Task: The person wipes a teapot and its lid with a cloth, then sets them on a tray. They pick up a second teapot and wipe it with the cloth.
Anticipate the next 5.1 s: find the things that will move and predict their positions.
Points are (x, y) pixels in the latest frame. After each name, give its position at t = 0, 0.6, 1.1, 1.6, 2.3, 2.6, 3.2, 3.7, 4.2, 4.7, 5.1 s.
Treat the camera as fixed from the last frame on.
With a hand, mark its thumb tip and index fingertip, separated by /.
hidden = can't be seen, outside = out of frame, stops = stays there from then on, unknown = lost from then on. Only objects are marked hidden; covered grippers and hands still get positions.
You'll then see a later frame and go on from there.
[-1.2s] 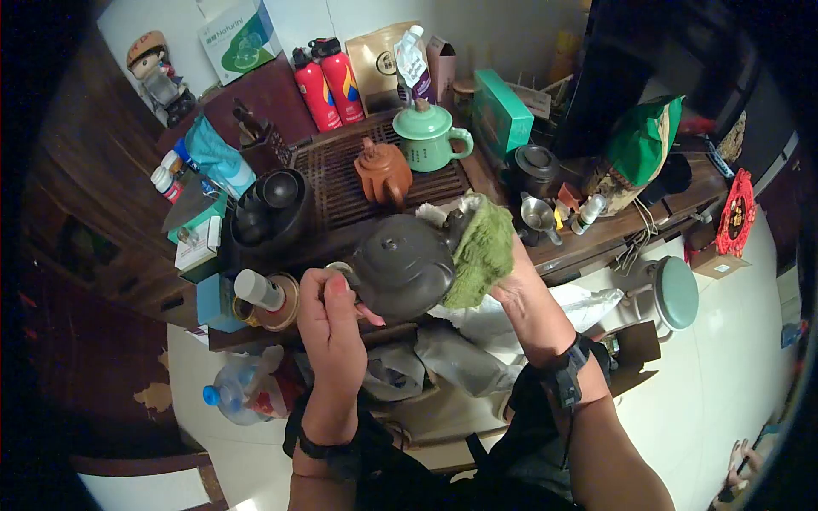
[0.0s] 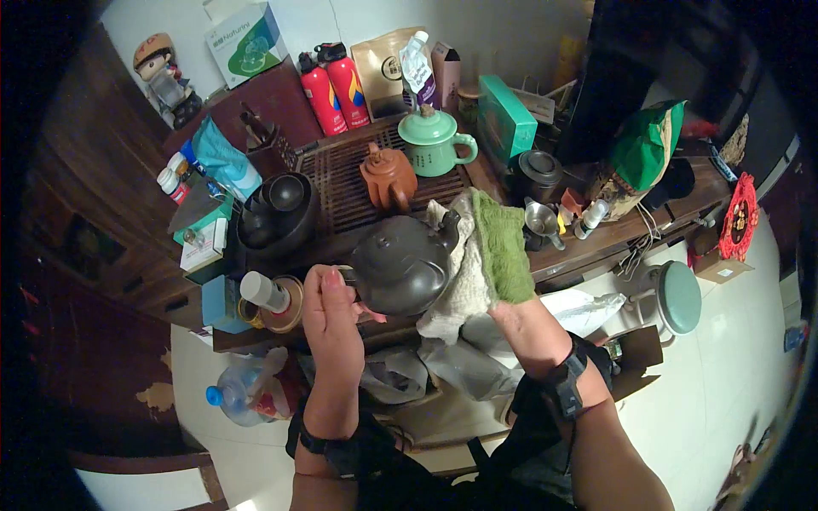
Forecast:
dark clay teapot with lid: (400, 264) (407, 260) (403, 250) (411, 249) (410, 250) (409, 251) (399, 238) (388, 237) (409, 247) (433, 253) (409, 249)
green and white cloth: (486, 259) (465, 262) (452, 284) (451, 278) (453, 284) (461, 265) (432, 268) (432, 263) (461, 280) (473, 266) (449, 271)
left hand: (327, 271)/(346, 280) (353, 274)/(365, 280) (368, 278)/(372, 282) (380, 286)/(385, 288) (399, 292)/(399, 299) (387, 283)/(394, 297) (384, 288)/(389, 289) (372, 280)/(381, 291) (391, 296)/(395, 294) (404, 294)/(413, 303) (379, 286)/(389, 294)
right hand: (499, 215)/(475, 205) (464, 228)/(449, 219) (453, 264)/(432, 248) (458, 256)/(448, 240) (440, 274)/(424, 256) (446, 244)/(425, 236) (408, 285)/(403, 270) (412, 290)/(416, 247) (435, 254)/(429, 230) (469, 219)/(423, 220) (450, 222)/(419, 227)

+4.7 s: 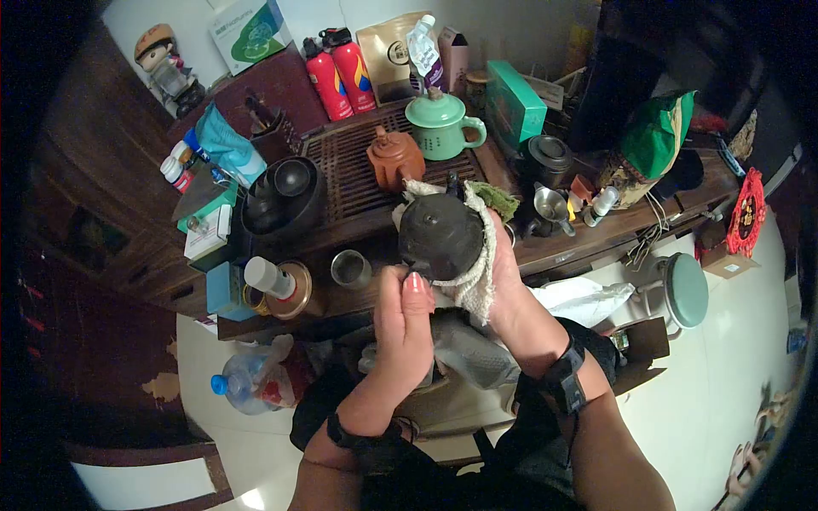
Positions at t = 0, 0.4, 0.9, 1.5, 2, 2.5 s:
dark clay teapot with lid: (442, 235) (417, 231) (418, 231) (421, 227) (454, 221) (415, 272)
green and white cloth: (483, 249) (458, 254) (471, 253) (464, 242) (447, 264) (459, 242)
left hand: (413, 277)/(421, 286) (386, 269)/(397, 277) (375, 264)/(386, 273) (413, 282)/(414, 282) (432, 301)/(370, 221) (441, 325)/(388, 228)
right hand: (479, 202)/(432, 202) (460, 204)/(427, 208) (461, 232)/(442, 217) (457, 225)/(425, 227) (487, 183)/(440, 197) (440, 229)/(423, 219)

